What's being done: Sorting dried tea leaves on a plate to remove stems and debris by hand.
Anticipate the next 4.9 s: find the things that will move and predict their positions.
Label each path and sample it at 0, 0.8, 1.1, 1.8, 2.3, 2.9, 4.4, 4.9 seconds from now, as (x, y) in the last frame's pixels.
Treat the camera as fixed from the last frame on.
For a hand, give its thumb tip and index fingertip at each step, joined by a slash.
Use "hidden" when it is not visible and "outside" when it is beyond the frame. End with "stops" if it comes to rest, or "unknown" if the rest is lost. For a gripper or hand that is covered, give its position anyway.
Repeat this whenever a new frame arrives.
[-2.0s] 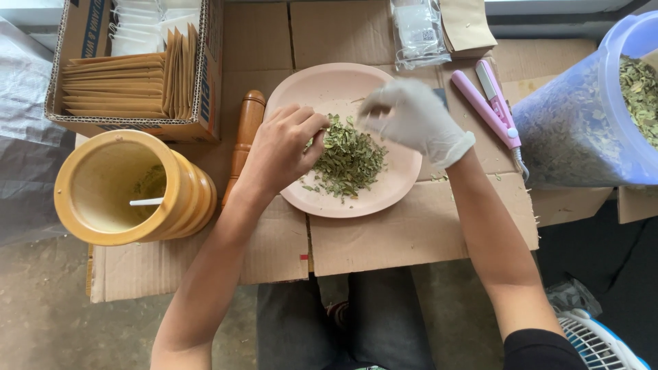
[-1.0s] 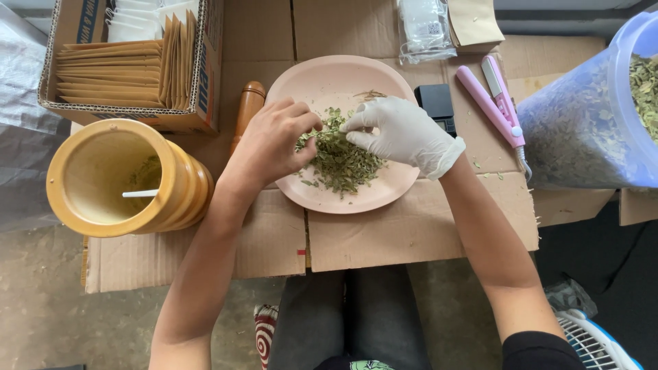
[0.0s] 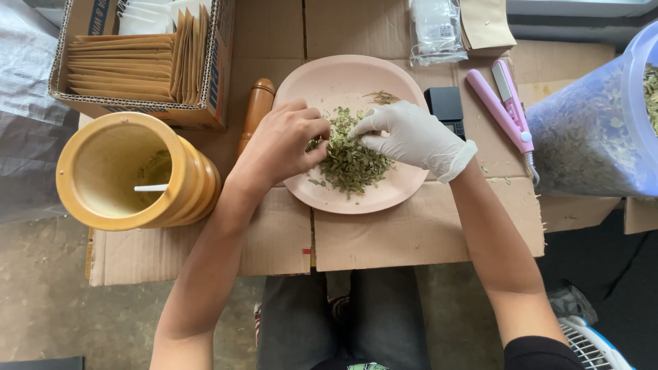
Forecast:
left hand: (327, 142)/(317, 143) (325, 157)/(318, 144) (328, 143)/(316, 142) (340, 131)/(340, 127) (334, 123)/(329, 123) (336, 124)/(332, 125) (347, 147)/(345, 134) (346, 134)/(349, 138)
right hand: (365, 144)/(353, 135) (348, 147)/(346, 139) (358, 129)/(357, 130) (361, 128)/(356, 128) (358, 143)/(353, 133) (352, 122)/(355, 124) (371, 164)/(371, 144) (371, 164)/(370, 146)

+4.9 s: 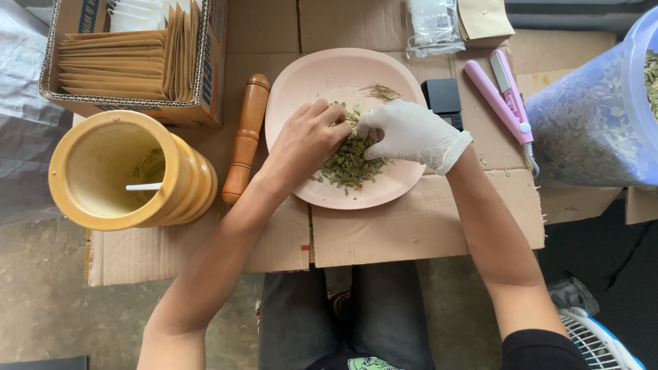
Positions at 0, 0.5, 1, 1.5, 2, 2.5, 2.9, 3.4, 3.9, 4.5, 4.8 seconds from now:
short thin tea stem: hidden hidden (346, 118) (379, 88) (379, 90) hidden hidden hidden hidden hidden hidden
left hand: (342, 129)/(345, 133) (340, 120)/(341, 122) (341, 123)/(339, 119) (344, 123)/(333, 126) (337, 119)/(339, 110) (356, 161)/(356, 137) (337, 132)/(337, 128) (347, 132)/(341, 130) (345, 130)/(343, 128) (356, 140)/(352, 141) (359, 139)/(354, 144)
right hand: (368, 159)/(367, 141) (374, 128)/(369, 114) (350, 123)/(358, 121) (393, 90)/(395, 89) (396, 80)/(397, 78) (383, 164)/(392, 135) (363, 144)/(361, 135) (396, 162)/(400, 151) (387, 158)/(397, 152) (373, 150)/(378, 146) (372, 149)/(377, 145)

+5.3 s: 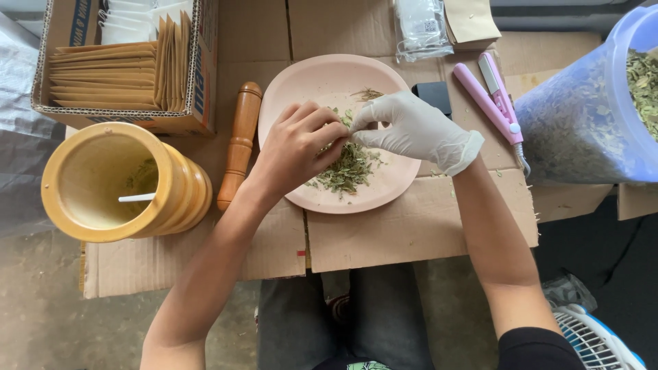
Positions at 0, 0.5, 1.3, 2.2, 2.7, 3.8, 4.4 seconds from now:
short thin tea stem: (351, 134) (372, 90) (372, 92) hidden hidden hidden hidden
left hand: (344, 132)/(341, 137) (337, 123)/(340, 120) (330, 122)/(332, 117) (330, 141)/(324, 140) (327, 134)/(328, 130) (319, 135)/(311, 133) (315, 149)/(310, 137)
right hand: (365, 142)/(358, 140) (386, 94)/(380, 88) (389, 91)/(383, 87) (355, 148)/(356, 140) (356, 132)/(347, 129) (337, 139)/(336, 127) (337, 158)/(332, 138)

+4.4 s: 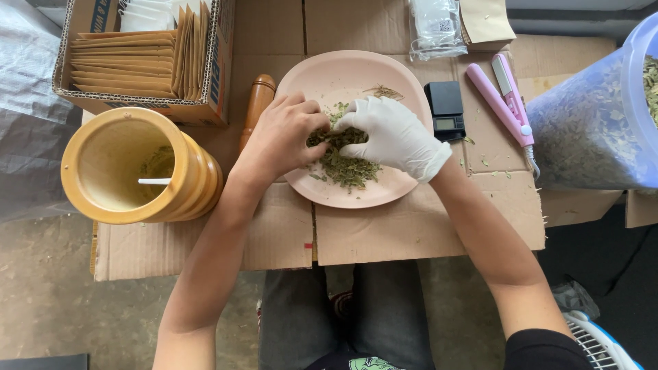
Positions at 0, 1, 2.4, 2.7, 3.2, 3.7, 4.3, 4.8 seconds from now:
pile of dried green tea leaves: (344, 151) (343, 152) (357, 152) (358, 150) (348, 146) (340, 152) stops
left hand: (324, 145)/(319, 132) (327, 140)/(319, 132) (353, 136)/(347, 136) (351, 130)/(347, 131) (327, 107)/(323, 111) (318, 114)/(315, 115) (314, 132)/(306, 126) (320, 126)/(307, 129)
right hand: (346, 154)/(342, 134) (339, 146)/(339, 134) (368, 113)/(354, 101) (369, 111)/(357, 100) (362, 111)/(358, 105) (328, 132)/(332, 126) (336, 127)/(342, 125) (336, 128)/(341, 123)

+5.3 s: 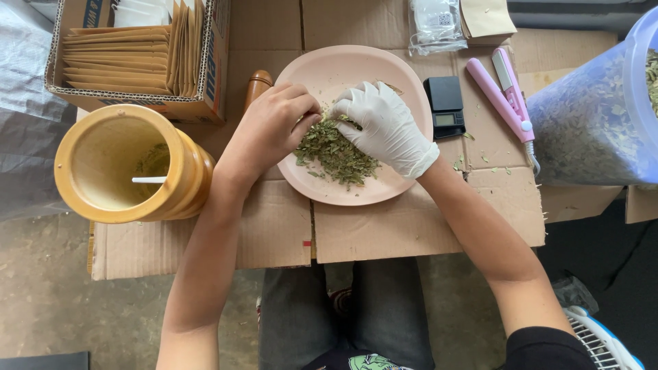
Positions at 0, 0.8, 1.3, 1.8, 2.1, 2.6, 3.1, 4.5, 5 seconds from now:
thin curved brown tea stem: hidden hidden hidden hidden hidden (331, 109) (330, 111) (373, 75) (373, 75)
left hand: (315, 119)/(310, 119) (310, 122)/(302, 121) (318, 121)/(306, 123) (316, 120)/(305, 121) (320, 116)/(307, 117) (329, 118)/(327, 105) (323, 119)/(316, 115) (293, 109)/(302, 95) (315, 122)/(308, 120)
right hand: (337, 124)/(340, 119) (323, 125)/(327, 120) (322, 122)/(331, 119) (336, 115)/(335, 114) (331, 121)/(335, 118) (336, 113)/(336, 113) (338, 112)/(338, 112) (401, 63)/(399, 61) (333, 126)/(336, 119)

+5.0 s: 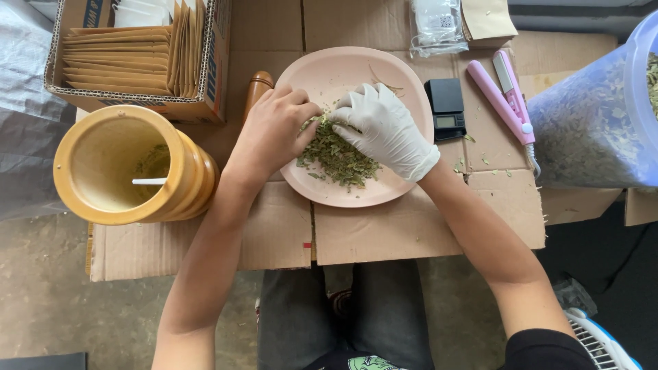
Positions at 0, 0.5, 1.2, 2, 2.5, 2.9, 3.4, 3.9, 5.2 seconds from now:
pile of dried green tea leaves: (337, 149) (338, 148) (340, 150) (349, 147) (349, 147) (343, 147) (345, 149) (344, 145) (352, 144)
left hand: (318, 123)/(311, 121) (317, 124)/(313, 124) (327, 121)/(317, 123) (333, 129)/(329, 126) (329, 145)/(326, 133) (326, 145)/(321, 135) (325, 129)/(317, 128) (317, 115)/(308, 120) (342, 145)/(341, 135)
right hand: (336, 127)/(339, 120) (340, 122)/(344, 117) (338, 126)/(343, 121) (365, 146)/(369, 122) (371, 130)/(361, 130) (337, 151)/(337, 133) (347, 125)/(342, 121) (350, 127)/(344, 115) (374, 156)/(367, 144)

